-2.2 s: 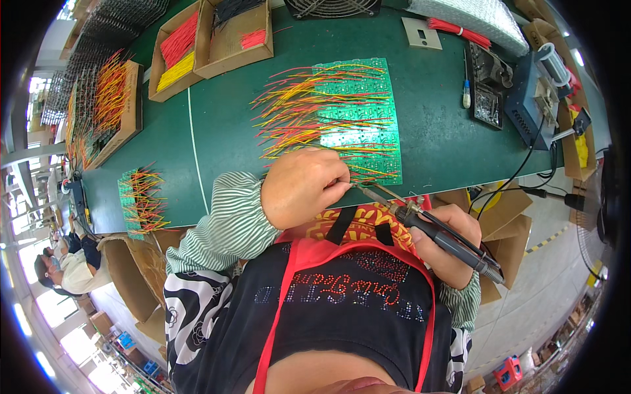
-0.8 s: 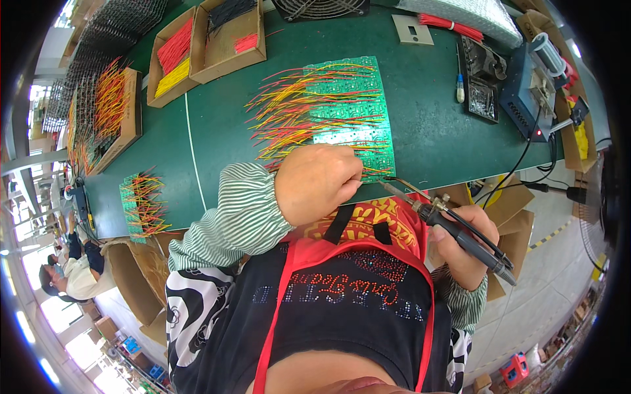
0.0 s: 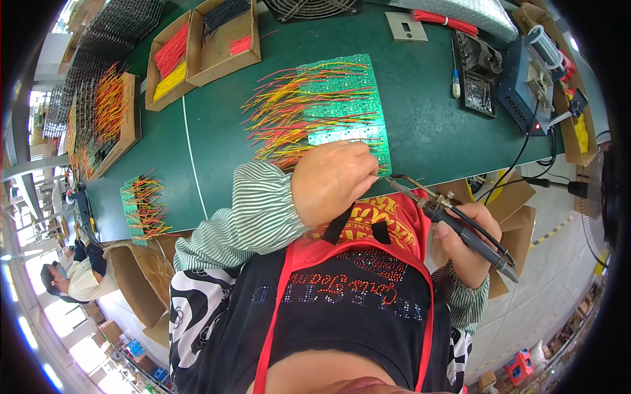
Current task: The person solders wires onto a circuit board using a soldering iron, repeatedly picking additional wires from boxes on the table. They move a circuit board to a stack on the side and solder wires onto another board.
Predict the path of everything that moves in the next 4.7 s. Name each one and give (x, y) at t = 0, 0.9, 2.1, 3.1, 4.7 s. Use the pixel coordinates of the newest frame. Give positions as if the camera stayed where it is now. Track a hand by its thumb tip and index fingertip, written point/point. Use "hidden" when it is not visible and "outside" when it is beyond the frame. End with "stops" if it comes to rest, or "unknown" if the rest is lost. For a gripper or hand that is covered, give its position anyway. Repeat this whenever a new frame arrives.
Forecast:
soldering iron: (452, 223) (468, 197) (469, 148) (464, 141) (458, 141)
green circuit board with red and yellow wires: (140, 209) (140, 209) (131, 219) (117, 195) (117, 195)
left hand: (372, 181)/(366, 175) (318, 91)/(310, 81) (117, 244)/(122, 240) (232, 23)/(226, 18) (212, 20)/(217, 14)
right hand: (440, 227)/(450, 217) (456, 196)/(466, 184) (463, 148)/(466, 135) (452, 138)/(460, 129) (446, 139)/(454, 129)

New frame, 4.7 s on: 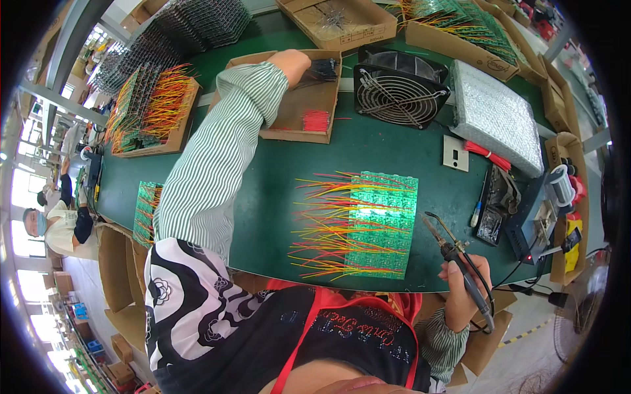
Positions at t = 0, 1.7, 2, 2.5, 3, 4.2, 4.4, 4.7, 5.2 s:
soldering iron: (460, 268) (462, 261) (458, 266) (455, 258) (440, 247) (431, 230) (436, 235) (434, 238) (428, 234)
bunch of black wires: (310, 67) (310, 83) (306, 92) (381, 193) (348, 178) (353, 178) (351, 177) (330, 157) (352, 181)
left hand: (295, 73)/(301, 69) (295, 88)/(293, 86) (304, 98)/(303, 96) (372, 197)/(367, 195) (357, 188)/(351, 183) (359, 189)/(352, 183) (358, 189)/(351, 183) (342, 165)/(339, 160) (358, 191)/(354, 184)
right hand: (452, 265)/(461, 258) (454, 260)/(464, 253) (448, 264)/(457, 257) (446, 257)/(455, 248) (430, 245)/(438, 237) (417, 226)/(424, 220) (422, 231)/(429, 226) (420, 235)/(426, 229) (413, 229)/(420, 224)

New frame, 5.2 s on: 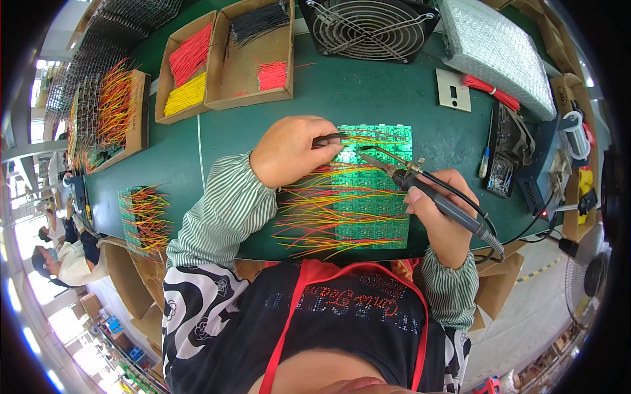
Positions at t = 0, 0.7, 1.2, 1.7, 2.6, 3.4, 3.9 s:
soldering iron: (430, 196) (429, 193) (445, 204) (446, 197) (455, 201) (455, 194) (466, 202)
bunch of black wires: (327, 139) (327, 139) (268, 94) (346, 135) (341, 134) (368, 135) (354, 126)
left hand: (337, 149)/(331, 141) (338, 149)/(330, 143) (291, 107)/(287, 100) (354, 147)/(347, 137) (348, 138)/(338, 131) (374, 146)/(364, 136) (359, 127)/(353, 117)
right hand: (410, 192)/(419, 183) (411, 192)/(420, 182) (432, 200)/(437, 191) (427, 191)/(433, 182) (440, 196)/(446, 187) (440, 189)/(446, 181) (453, 196)/(459, 188)

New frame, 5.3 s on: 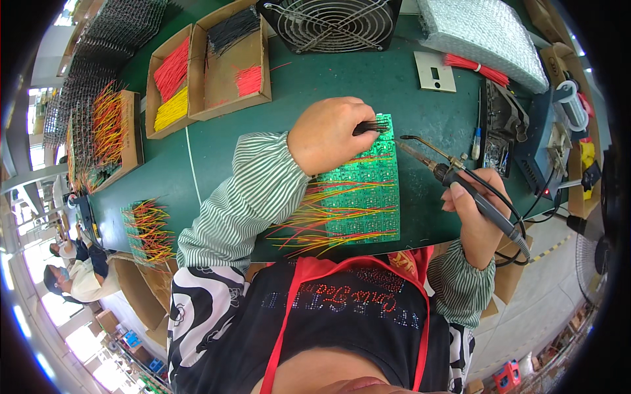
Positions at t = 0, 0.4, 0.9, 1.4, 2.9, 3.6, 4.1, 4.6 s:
soldering iron: (467, 192) (452, 217) (423, 214) (415, 206) (432, 206) (450, 212) (447, 209) (453, 214)
bunch of black wires: (368, 127) (312, 157) (312, 160) (314, 159) (333, 157) (352, 154) stops
left hand: (373, 136)/(365, 125) (316, 159)/(311, 152) (323, 166)/(313, 160) (322, 168)/(315, 160) (339, 166)/(331, 157) (351, 159)/(343, 150) (362, 162)/(352, 155) (356, 159)/(349, 150)
right hand: (455, 186)/(460, 177) (434, 214)/(444, 202) (403, 213)/(414, 202) (393, 203)/(402, 193) (413, 202)/(421, 195) (432, 208)/(440, 199) (434, 203)/(439, 198) (438, 211)/(445, 200)

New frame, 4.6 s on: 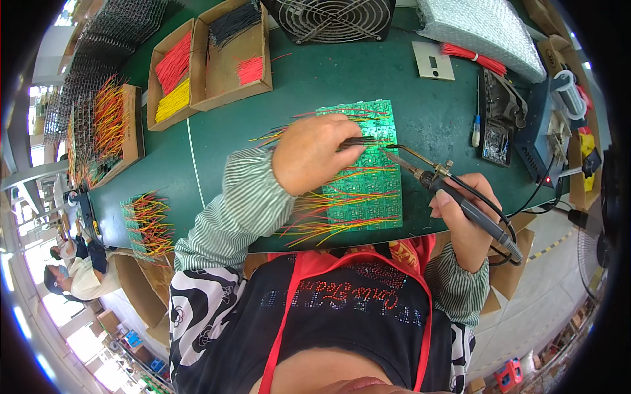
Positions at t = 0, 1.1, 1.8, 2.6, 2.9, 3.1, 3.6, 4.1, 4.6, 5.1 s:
soldering iron: (455, 198) (461, 195) (465, 217) (426, 226) (417, 220) (415, 216) (425, 221) (435, 226) (432, 218) (438, 222)
bunch of black wires: (353, 143) (370, 139) (315, 121) (310, 173) (312, 171) (313, 171) (313, 171) (328, 173) (339, 170) (339, 172)
left hand: (356, 145)/(349, 137) (375, 148)/(366, 139) (325, 137)/(317, 130) (323, 177)/(315, 172) (325, 179)/(317, 174) (326, 179)/(319, 174) (326, 179)/(319, 175) (333, 177)/(327, 167) (346, 177)/(339, 172) (343, 178)/(338, 171)
right hand: (439, 195)/(446, 185) (447, 191)/(452, 182) (448, 214)/(458, 204) (407, 226)/(418, 215) (403, 218)/(407, 206) (401, 215)/(406, 204) (405, 223)/(415, 211) (415, 223)/(424, 214) (416, 214)/(424, 205) (421, 221)/(430, 210)

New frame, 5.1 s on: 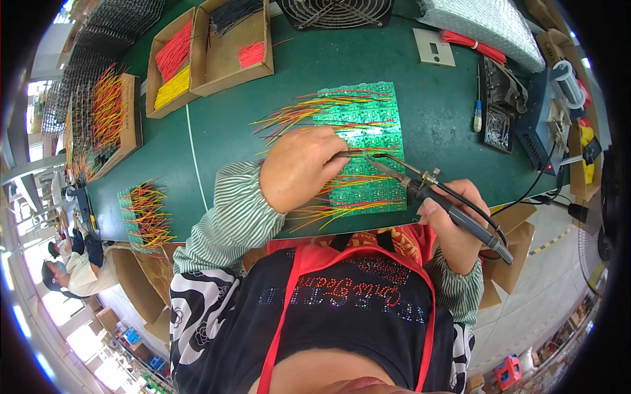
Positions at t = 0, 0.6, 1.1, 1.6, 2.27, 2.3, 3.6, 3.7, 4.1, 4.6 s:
soldering iron: (443, 205) (456, 208) (450, 204) (460, 210) (468, 208) (468, 208) (460, 227) (460, 228) (452, 233) (453, 237)
bunch of black wires: (340, 155) (362, 149) (359, 150) (358, 148) (371, 149) (371, 149) (251, 142) (229, 144) hidden hidden
left hand: (345, 161)/(339, 154) (362, 157)/(357, 148) (364, 158)/(357, 149) (362, 156)/(356, 147) (377, 157)/(369, 149) (378, 157)/(369, 149) (238, 156)/(240, 152) (215, 159)/(217, 155) (251, 160)/(251, 154) (341, 191)/(338, 187)
right hand: (426, 205)/(434, 193) (439, 204)/(446, 196) (434, 200)/(441, 192) (445, 208)/(452, 199) (453, 204)/(460, 196) (453, 203)/(459, 196) (448, 225)/(458, 213) (448, 227)/(457, 214) (435, 233)/(448, 222) (435, 237)/(447, 226)

